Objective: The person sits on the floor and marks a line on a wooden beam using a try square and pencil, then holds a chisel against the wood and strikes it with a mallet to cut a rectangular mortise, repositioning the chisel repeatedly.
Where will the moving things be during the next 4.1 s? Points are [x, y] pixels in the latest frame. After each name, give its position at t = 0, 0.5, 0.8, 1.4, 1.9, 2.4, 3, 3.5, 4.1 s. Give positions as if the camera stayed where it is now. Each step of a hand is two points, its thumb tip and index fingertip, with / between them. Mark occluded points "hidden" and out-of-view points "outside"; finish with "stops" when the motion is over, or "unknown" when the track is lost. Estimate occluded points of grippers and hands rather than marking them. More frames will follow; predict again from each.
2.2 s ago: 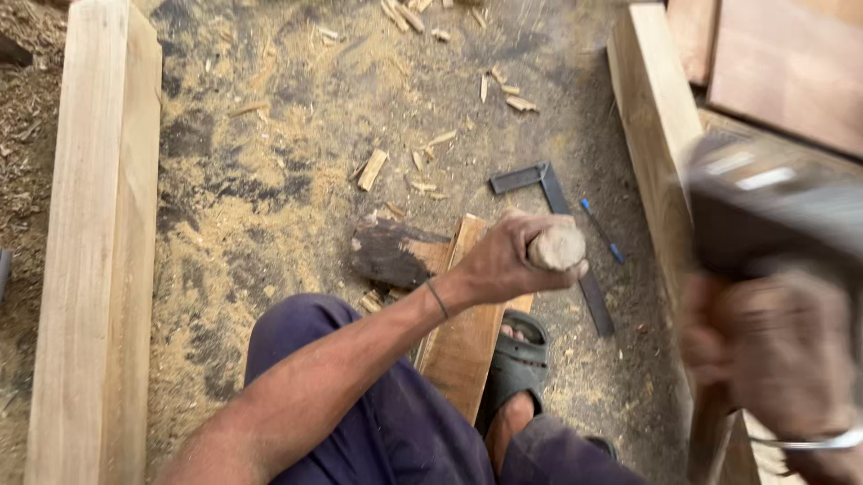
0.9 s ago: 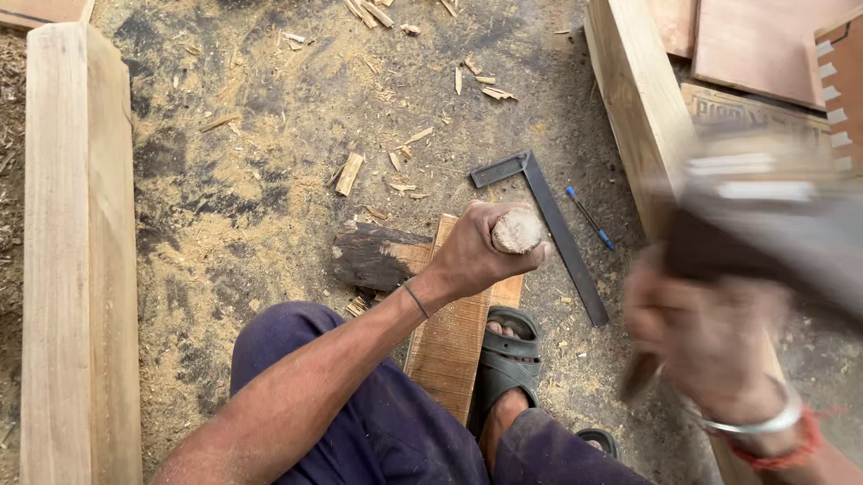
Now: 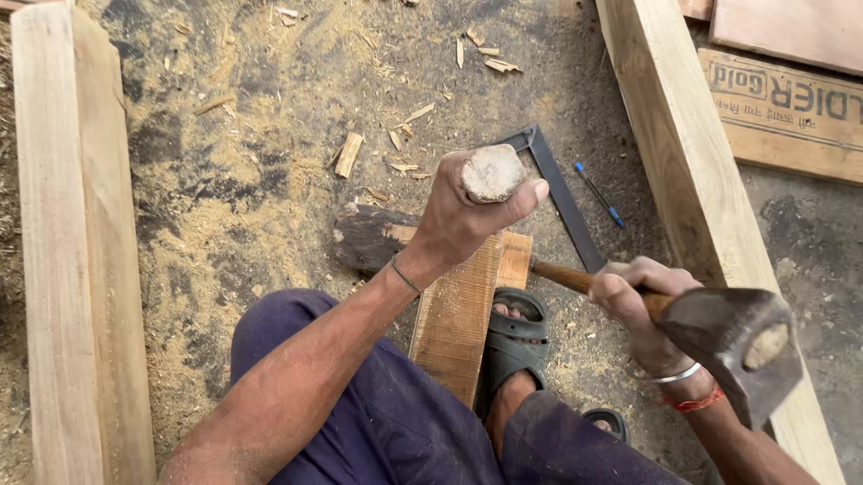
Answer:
chisel with round wooden handle: [491, 175] [496, 179] [498, 180] [496, 179] [512, 188] [531, 194] [499, 214] [503, 216] [507, 218]
iron adze hammer with wooden handle: [708, 330] [725, 323] [727, 319] [730, 317] [729, 317] [700, 322] [596, 199] [571, 211] [601, 199]
left hand: [542, 190]/[517, 212] [545, 194]/[514, 219] [547, 196]/[515, 221] [546, 195]/[515, 217] [558, 208]/[527, 225] [580, 215]/[554, 214] [568, 220]/[551, 209] [561, 217]/[543, 204] [557, 230]/[545, 220]
right hand: [616, 282]/[620, 303] [631, 271]/[631, 301] [634, 270]/[632, 298] [640, 269]/[637, 298] [634, 274]/[634, 299] [730, 254]/[731, 283] [604, 275]/[621, 280] [593, 288]/[588, 258] [575, 261]/[586, 278]

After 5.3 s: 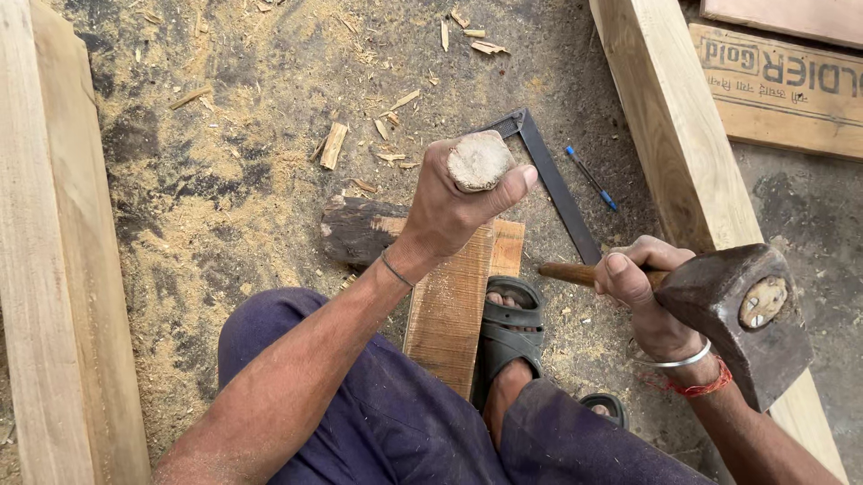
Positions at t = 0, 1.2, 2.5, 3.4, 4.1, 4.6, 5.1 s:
chisel with round wooden handle: [479, 162] [514, 173] [507, 170] [520, 189] [489, 170] [482, 162] [512, 179]
iron adze hammer with wooden handle: [704, 296] [720, 286] [769, 317] [811, 303] [695, 182] [764, 206] [759, 204]
left hand: [535, 175]/[511, 198] [562, 190]/[535, 204] [559, 190]/[529, 202] [564, 210]/[538, 216] [544, 178]/[518, 193] [535, 174]/[514, 194] [561, 197]/[535, 209]
right hand: [613, 260]/[625, 287] [638, 249]/[639, 278] [839, 276]/[838, 304] [854, 308]/[785, 300] [643, 239]/[662, 284] [731, 261]/[683, 274] [746, 278]/[689, 287]

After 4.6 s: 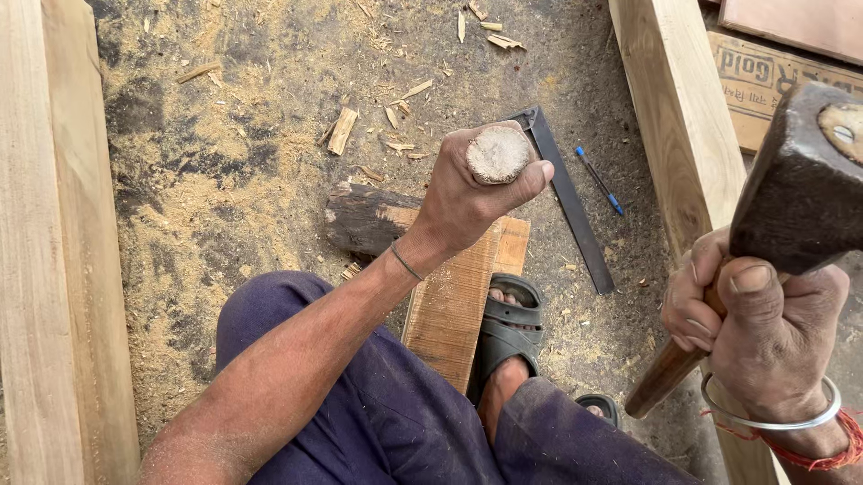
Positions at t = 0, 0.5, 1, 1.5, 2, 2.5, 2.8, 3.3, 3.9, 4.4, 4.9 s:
chisel with round wooden handle: [498, 155] [527, 174] [521, 204] [518, 221] [522, 208] [526, 196] [507, 160] [528, 173] [524, 191] [509, 162] [498, 162]
iron adze hammer with wooden handle: [782, 216] [775, 214] [630, 182] [621, 205] [603, 226] [786, 290] [790, 275] [792, 266] [807, 175] [659, 193] [687, 187]
left hand: [551, 170]/[528, 190] [576, 195]/[547, 206] [587, 221]/[575, 190] [600, 229]/[577, 205] [580, 242]/[564, 214] [576, 201]/[545, 214] [563, 174]/[536, 196] [574, 190]/[549, 201] [567, 207]/[544, 212] [556, 186]/[544, 185] [555, 177]/[534, 189]
right hand: [745, 269]/[693, 280] [758, 287]/[696, 293] [599, 258]/[624, 288] [609, 262]/[651, 275] [592, 289]/[593, 252] [674, 271]/[676, 294] [688, 274]/[690, 302] [831, 266]/[761, 268] [691, 221]/[673, 210] [619, 249]/[646, 278] [652, 245]/[637, 279]

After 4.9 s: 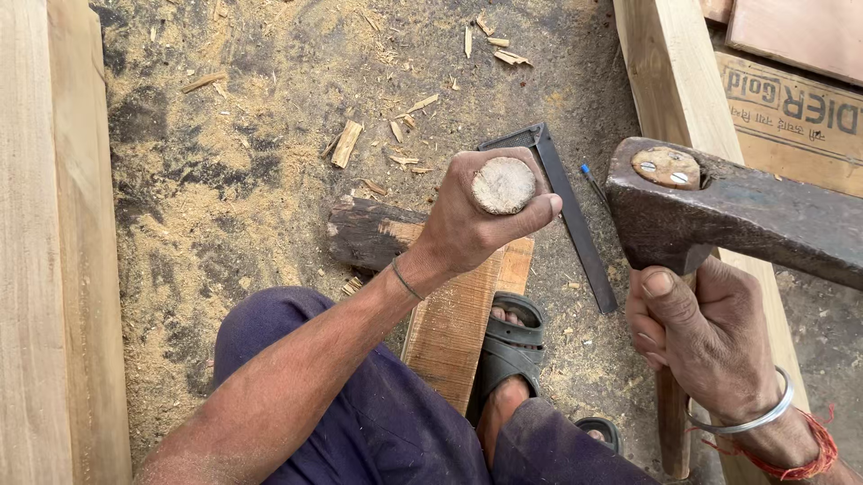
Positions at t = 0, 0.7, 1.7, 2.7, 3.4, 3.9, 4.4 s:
chisel with round wooden handle: [503, 186] [507, 191] [525, 218] [492, 174] [478, 196] [489, 210] [512, 220]
iron adze hammer with wooden handle: [694, 216] [712, 198] [682, 163] [685, 219] [791, 188] [745, 189] [759, 194]
left hand: [561, 203]/[539, 214] [564, 213]/[538, 222] [565, 241]/[549, 221] [540, 193]/[528, 197] [534, 211]/[517, 219] [545, 225]/[523, 200] [571, 231]/[554, 209]
right hand: [658, 274]/[641, 306] [674, 260]/[655, 296] [625, 240]/[650, 259] [629, 274]/[653, 290] [660, 283]/[639, 248] [596, 257]/[607, 236] [598, 261]/[607, 247]

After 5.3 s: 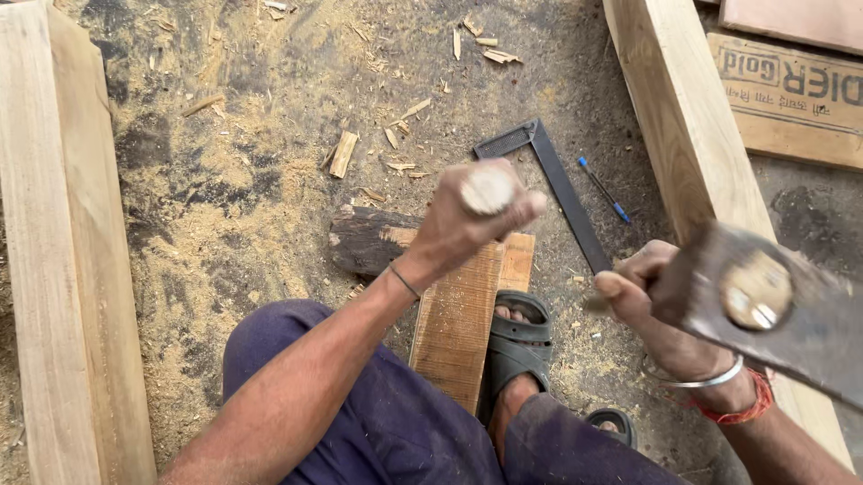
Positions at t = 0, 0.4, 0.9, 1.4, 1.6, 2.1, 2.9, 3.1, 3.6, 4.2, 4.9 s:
chisel with round wooden handle: [487, 190] [470, 188] [452, 189] [456, 194] [457, 194] [535, 218] [537, 218] [531, 219] [515, 222] [497, 226] [479, 189]
iron adze hammer with wooden handle: [715, 296] [745, 319] [636, 302] [632, 293] [629, 291] [727, 310] [740, 303] [612, 229] [582, 240] [606, 233] [727, 282]
left hand: [540, 198]/[515, 207] [523, 191]/[501, 209] [513, 190]/[491, 212] [517, 194]/[494, 213] [519, 198]/[492, 216] [584, 229]/[547, 239] [579, 237]/[549, 240] [577, 240]/[560, 225] [560, 244]/[551, 228] [556, 239]/[552, 215] [537, 203]/[512, 216]
right hand: [596, 285]/[617, 291] [666, 281]/[661, 306] [708, 304]/[705, 340] [701, 293]/[697, 330] [702, 288]/[701, 328] [644, 283]/[648, 306] [781, 236]/[737, 232] [611, 273]/[605, 247] [591, 282]/[587, 257] [566, 277]/[566, 251] [648, 247]/[654, 279]

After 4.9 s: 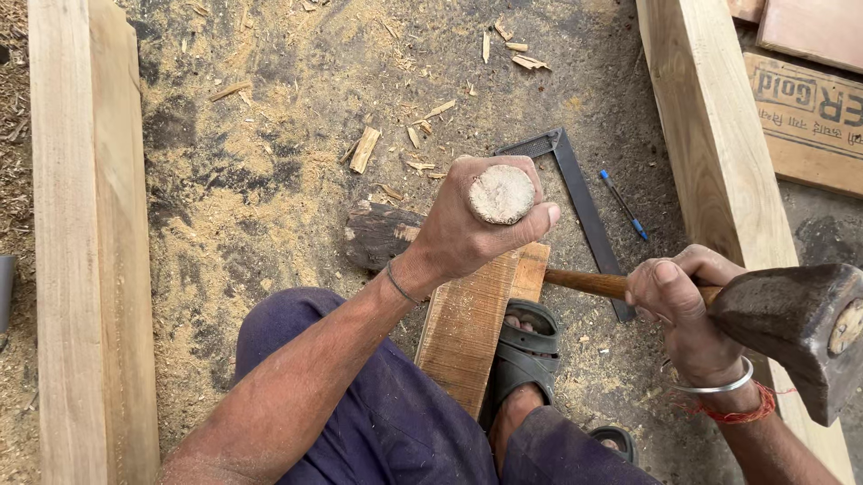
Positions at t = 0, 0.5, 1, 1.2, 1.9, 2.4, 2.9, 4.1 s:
chisel with round wooden handle: [500, 195] [498, 194] [499, 195] [502, 197] [548, 226] [553, 229] [551, 223] [523, 227]
iron adze hammer with wooden handle: [748, 310] [753, 309] [753, 306] [753, 305] [711, 328] [756, 354] [785, 190] [673, 266]
left hand: [558, 214]/[531, 225] [557, 213]/[528, 225] [556, 215]/[532, 227] [556, 217]/[530, 227] [591, 250]/[561, 250] [592, 252]/[560, 248] [588, 247]/[558, 244] [575, 258]/[560, 239]
right hand: [668, 268]/[672, 301] [669, 264]/[669, 298] [673, 263]/[673, 297] [669, 260]/[672, 297] [754, 280]/[748, 304] [767, 290]/[754, 285] [697, 279]/[690, 263] [637, 325]/[634, 287]

